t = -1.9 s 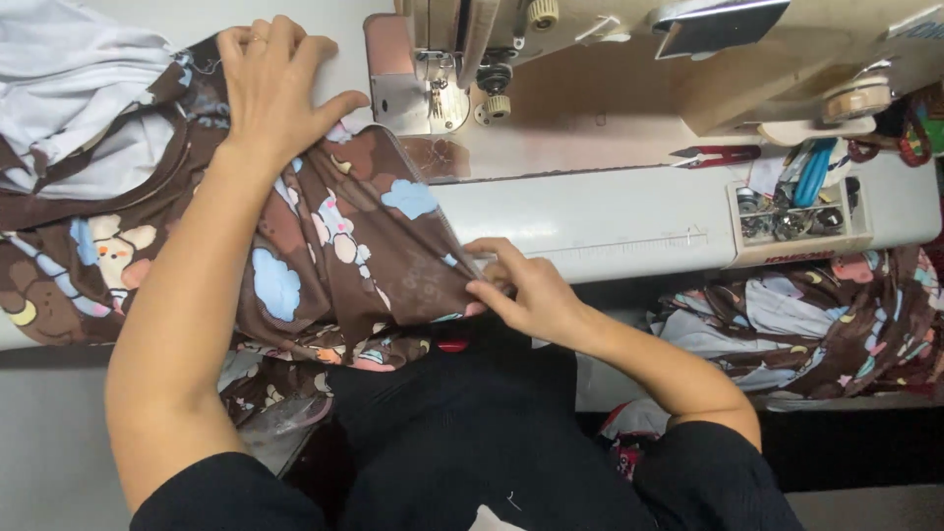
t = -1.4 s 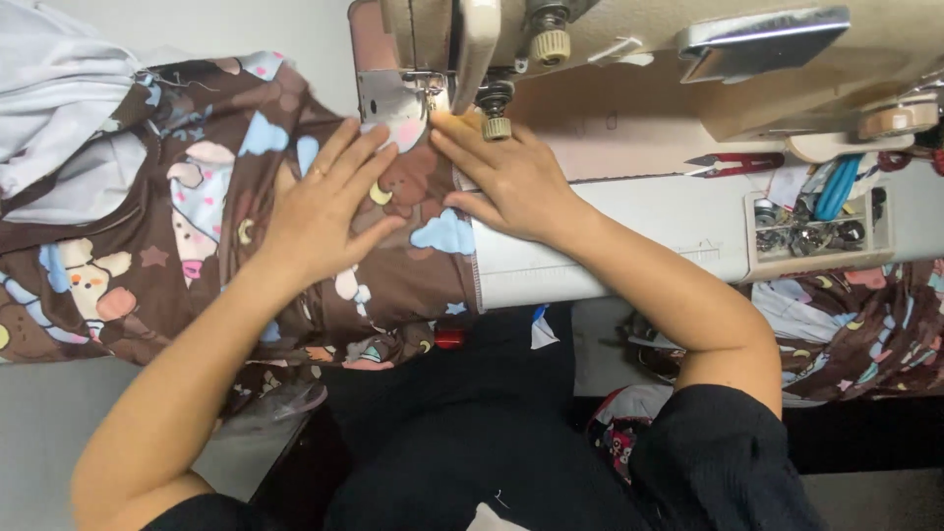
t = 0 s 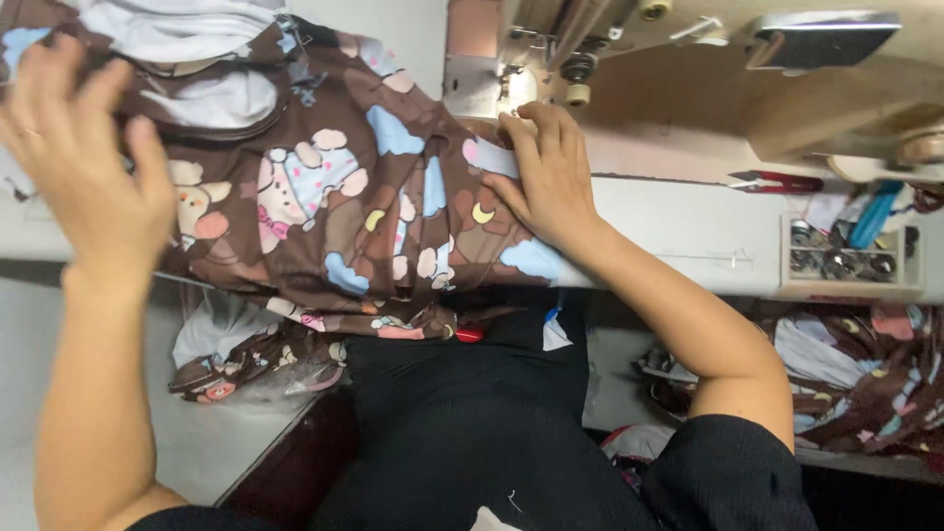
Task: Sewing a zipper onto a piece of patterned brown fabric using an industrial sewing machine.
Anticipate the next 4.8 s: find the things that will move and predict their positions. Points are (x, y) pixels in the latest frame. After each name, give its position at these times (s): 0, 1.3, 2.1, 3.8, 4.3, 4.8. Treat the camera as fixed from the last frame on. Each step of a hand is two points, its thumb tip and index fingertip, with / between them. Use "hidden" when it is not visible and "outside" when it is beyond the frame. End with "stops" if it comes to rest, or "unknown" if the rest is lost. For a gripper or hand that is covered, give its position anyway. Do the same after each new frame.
brown cartoon-print garment with zipper: (310, 192) (338, 156) (301, 137) (355, 199) stops
left hand: (134, 112)/(122, 70) (337, 26)/outside (47, 4)/outside unknown
right hand: (483, 173)/(507, 118) (518, 139)/(519, 104) (495, 219)/(476, 200) (446, 301)/(432, 285) (451, 301)/(441, 280) (444, 280)/(445, 251)

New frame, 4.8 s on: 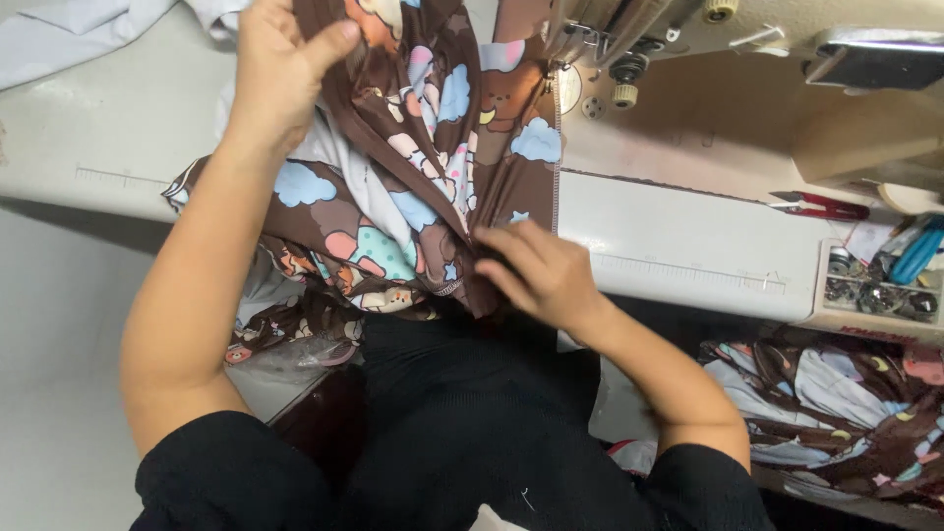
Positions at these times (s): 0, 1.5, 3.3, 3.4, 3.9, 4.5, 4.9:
brown cartoon-print garment with zipper: (395, 170) (396, 170) (400, 168) (402, 169) (404, 173) (433, 173) (391, 175)
red thread snips: (822, 207) (822, 207) (822, 207) (822, 207) (822, 207) (822, 207) (760, 191)
right hand: (475, 263)/(479, 235) (433, 90)/(442, 97) (482, 200)/(473, 183) (486, 203)/(477, 188) (496, 222)/(501, 222) (603, 202)/(595, 182) (766, 194)/(770, 177)

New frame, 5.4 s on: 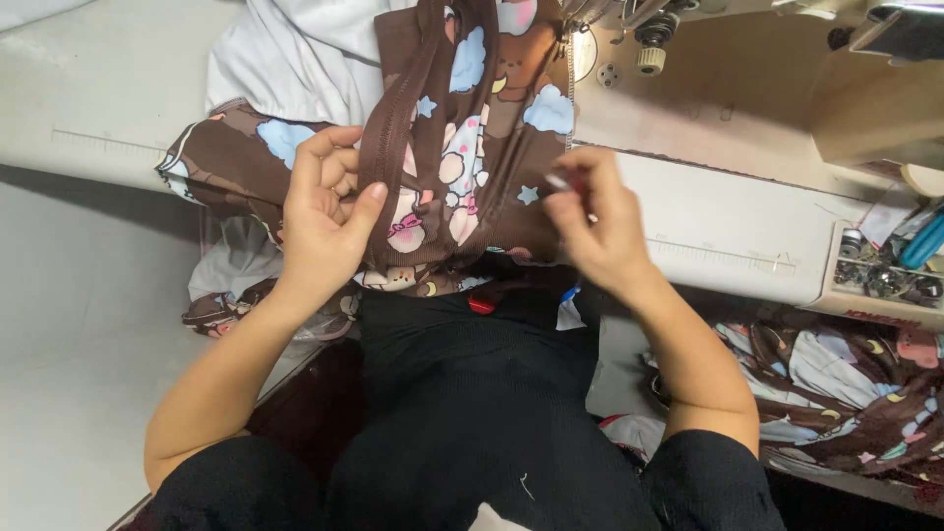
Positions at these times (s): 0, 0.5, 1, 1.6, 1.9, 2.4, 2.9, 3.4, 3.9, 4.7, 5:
red thread snips: (569, 184) (451, 202) (453, 201) (444, 190) (627, 140) (577, 173) (539, 197) (500, 162) (498, 160) (489, 155) (514, 151)
left hand: (381, 184)/(356, 132) (410, 202)/(398, 181) (396, 191)/(402, 186) (422, 204)/(421, 201) (408, 199)/(414, 189) (397, 204)/(402, 197) (396, 225)/(414, 227) (400, 231)/(410, 236) (393, 228)/(399, 238) stops
right hand: (565, 191)/(569, 163) (423, 210)/(436, 194) (433, 210)/(439, 184) (430, 186)/(427, 179) (579, 154)/(570, 174) (589, 244)/(604, 219) (499, 174)/(491, 183) (512, 155)/(484, 145) (500, 151)/(461, 130) (497, 154)/(479, 138) (492, 136)/(474, 132)

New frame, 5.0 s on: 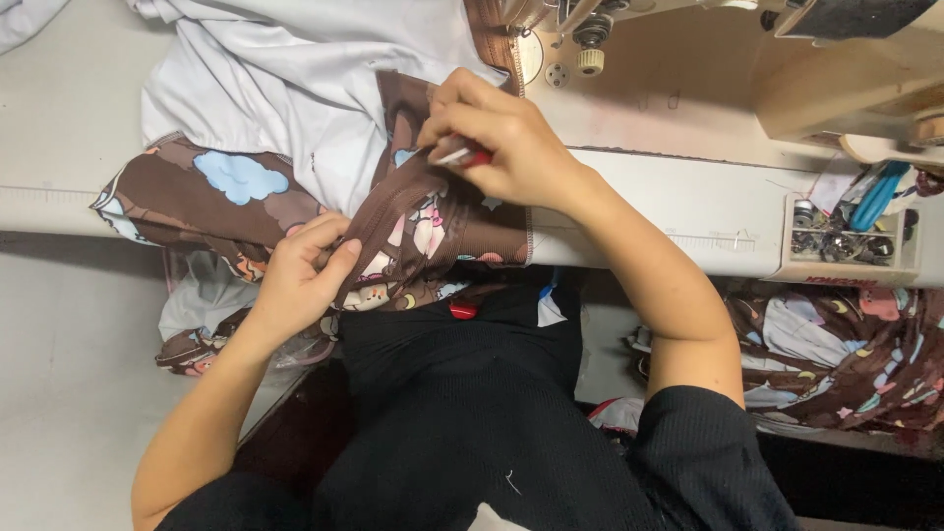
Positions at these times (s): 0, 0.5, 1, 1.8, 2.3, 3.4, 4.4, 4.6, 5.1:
red thread snips: (466, 156) (499, 117) (469, 174) (489, 165) (487, 145) (467, 146) (439, 216) (431, 222) (409, 232)
left hand: (355, 242)/(366, 248) (354, 240)/(365, 230) (405, 206)/(398, 179) (398, 198)/(406, 176) (397, 199)/(406, 181) (375, 244)/(376, 228) (351, 190)/(353, 191) (361, 201)/(360, 204) (366, 208)/(365, 217)
right hand: (445, 142)/(426, 140) (458, 116)/(446, 123) (424, 170)/(423, 164) (452, 146)/(452, 154) (436, 142)/(431, 149) (469, 150)/(440, 112) (404, 226)/(404, 210) (403, 230)/(402, 227) (394, 237)/(399, 243)

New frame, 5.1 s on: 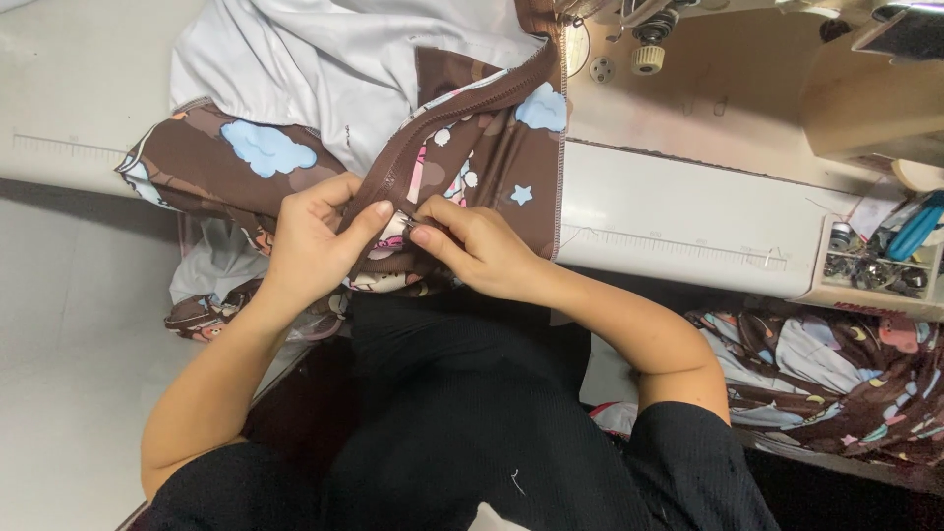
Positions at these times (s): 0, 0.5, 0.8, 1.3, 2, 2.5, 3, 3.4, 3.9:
brown cartoon-print garment with zipper: (366, 148) (368, 150) (366, 149) (382, 152) (363, 128) stops
red thread snips: (432, 226) (427, 224) (428, 222) (385, 261) (478, 104) (464, 77) (425, 126) stops
left hand: (392, 198)/(390, 206) (396, 204)/(395, 213) (396, 207)/(397, 216) (457, 126)/(449, 80) (356, 67)/(370, 40) (389, 88)/(399, 74) (390, 101)/(396, 98) (395, 106)/(400, 102) (397, 107)/(405, 103)
right hand: (417, 230)/(420, 235) (417, 226)/(422, 238) (417, 226)/(425, 245) (369, 276)/(360, 235) (458, 107)/(441, 75) (428, 77)/(424, 51) (433, 126)/(409, 158) (434, 125)/(409, 163) (435, 128)/(413, 166)

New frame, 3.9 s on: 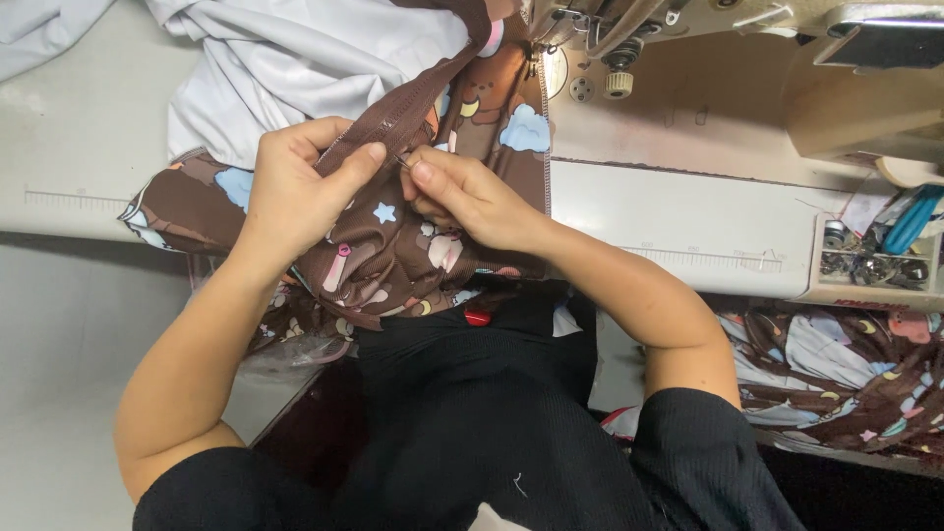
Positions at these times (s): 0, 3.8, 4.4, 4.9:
brown cartoon-print garment with zipper: (357, 170) hidden hidden (389, 128)
red thread snips: (413, 162) hidden outside (842, 230)

